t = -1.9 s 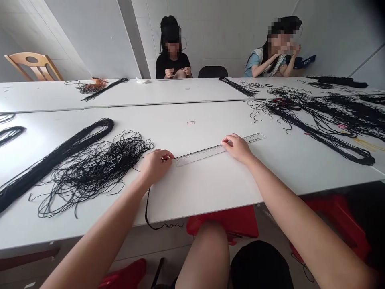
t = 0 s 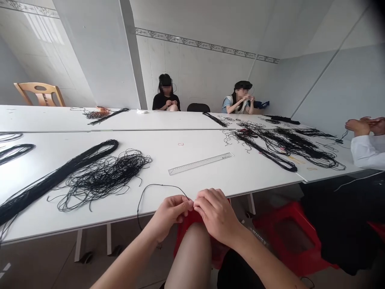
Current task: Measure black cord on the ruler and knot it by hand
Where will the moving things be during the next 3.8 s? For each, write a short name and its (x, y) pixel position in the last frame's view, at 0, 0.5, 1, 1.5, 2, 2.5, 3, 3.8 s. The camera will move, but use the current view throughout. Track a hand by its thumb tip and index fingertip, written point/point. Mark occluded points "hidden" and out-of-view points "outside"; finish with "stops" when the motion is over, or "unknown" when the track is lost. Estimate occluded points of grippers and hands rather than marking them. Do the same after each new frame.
black knotted cord: (158, 185) (209, 232) (218, 269) (224, 283) (215, 266) (212, 266) stops
left hand: (194, 203)/(192, 211) (202, 230)/(205, 237) (224, 230)/(221, 227) (232, 248)/(233, 230) (224, 227)/(222, 229) (221, 224)/(220, 228) (220, 218)/(217, 220) (216, 222)/(216, 231)
right hand: (201, 205)/(197, 211) (217, 232)/(211, 236) (232, 231)/(227, 234) (234, 248)/(235, 227) (230, 228)/(229, 225) (225, 225)/(223, 228) (227, 223)/(222, 222) (225, 225)/(219, 228)

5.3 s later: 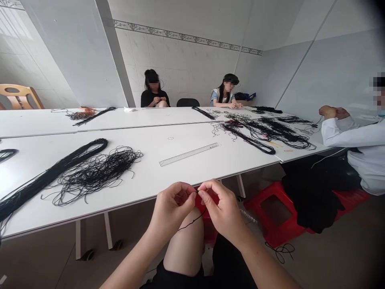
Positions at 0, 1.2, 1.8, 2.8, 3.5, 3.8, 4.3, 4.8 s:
left hand: (196, 194)/(196, 197) (192, 195)/(193, 196) (191, 195)/(192, 194) (191, 193)/(193, 195) (189, 196)/(191, 197) (187, 195)/(189, 195) (195, 199)/(198, 190) (192, 199)/(194, 195)
right hand: (203, 192)/(200, 195) (198, 193)/(197, 194) (199, 193)/(194, 191) (198, 195)/(191, 190) (200, 195)/(191, 191) (199, 195)/(191, 194) (200, 193)/(198, 199) (200, 195)/(196, 200)

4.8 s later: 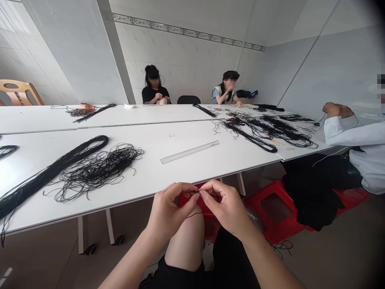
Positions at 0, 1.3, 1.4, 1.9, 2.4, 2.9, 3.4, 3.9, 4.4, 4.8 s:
black knotted cord: (195, 214) (195, 212) (197, 212) (194, 213) (189, 215) (181, 204) (170, 167) (159, 154) (161, 159) (161, 159)
left hand: (195, 196)/(196, 193) (196, 197)/(197, 193) (198, 199)/(197, 190) (182, 184)/(182, 190) (194, 184)/(195, 188) (190, 182)/(195, 185) (168, 167)/(169, 172) (157, 155)/(157, 158) (158, 158)/(159, 160) (158, 159)/(158, 161)
right hand: (202, 193)/(199, 197) (206, 188)/(208, 197) (208, 186)/(210, 195) (216, 181)/(218, 191) (201, 188)/(200, 193) (191, 180)/(188, 181) (198, 154)/(197, 156) (191, 144)/(191, 146) (192, 147)/(193, 149) (193, 148)/(193, 149)

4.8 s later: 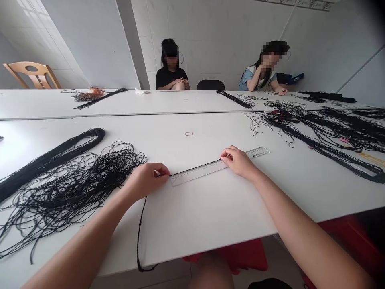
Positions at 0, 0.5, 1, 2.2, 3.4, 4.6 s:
left hand: (166, 177)/(167, 178) (166, 177)/(166, 178) (166, 177)/(166, 178) (212, 154)/(215, 163) (211, 158)/(212, 167) (211, 163)/(212, 172)
right hand: (223, 158)/(223, 161) (224, 158)/(222, 161) (224, 158)/(222, 161) (221, 152)/(218, 156) (215, 156)/(211, 159) (217, 162)/(213, 164)

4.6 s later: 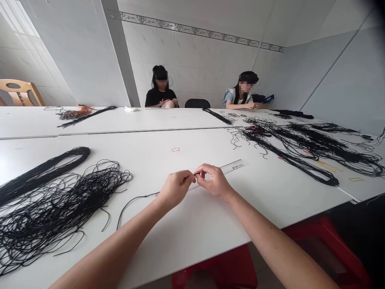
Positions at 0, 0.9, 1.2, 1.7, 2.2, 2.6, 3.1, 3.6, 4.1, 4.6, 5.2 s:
black knotted cord: (152, 194) (176, 172) (152, 184) (153, 188) (131, 205) (124, 216) (157, 185) (158, 189) stops
left hand: (193, 177)/(195, 186) (174, 174)/(174, 179) (152, 183)/(150, 187) (151, 189)/(148, 193) (159, 182)/(157, 185) (160, 182)/(158, 187) (153, 184)/(150, 190) (155, 188)/(153, 193) (152, 191)/(152, 193) stops
right hand: (198, 177)/(195, 179) (205, 167)/(203, 170) (204, 168)/(203, 171) (205, 170)/(206, 173) (199, 171)/(195, 168) (169, 181)/(167, 187) (206, 166)/(205, 171) (205, 172)/(204, 172) stops

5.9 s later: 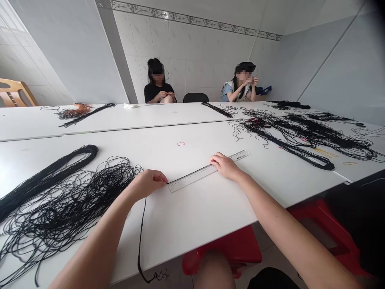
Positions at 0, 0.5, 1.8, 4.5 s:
black knotted cord: (169, 183) (167, 179) outside hidden
left hand: (166, 184)/(165, 186) (164, 180)/(163, 183) outside unknown
right hand: (214, 162)/(212, 166) (214, 160)/(214, 163) outside unknown

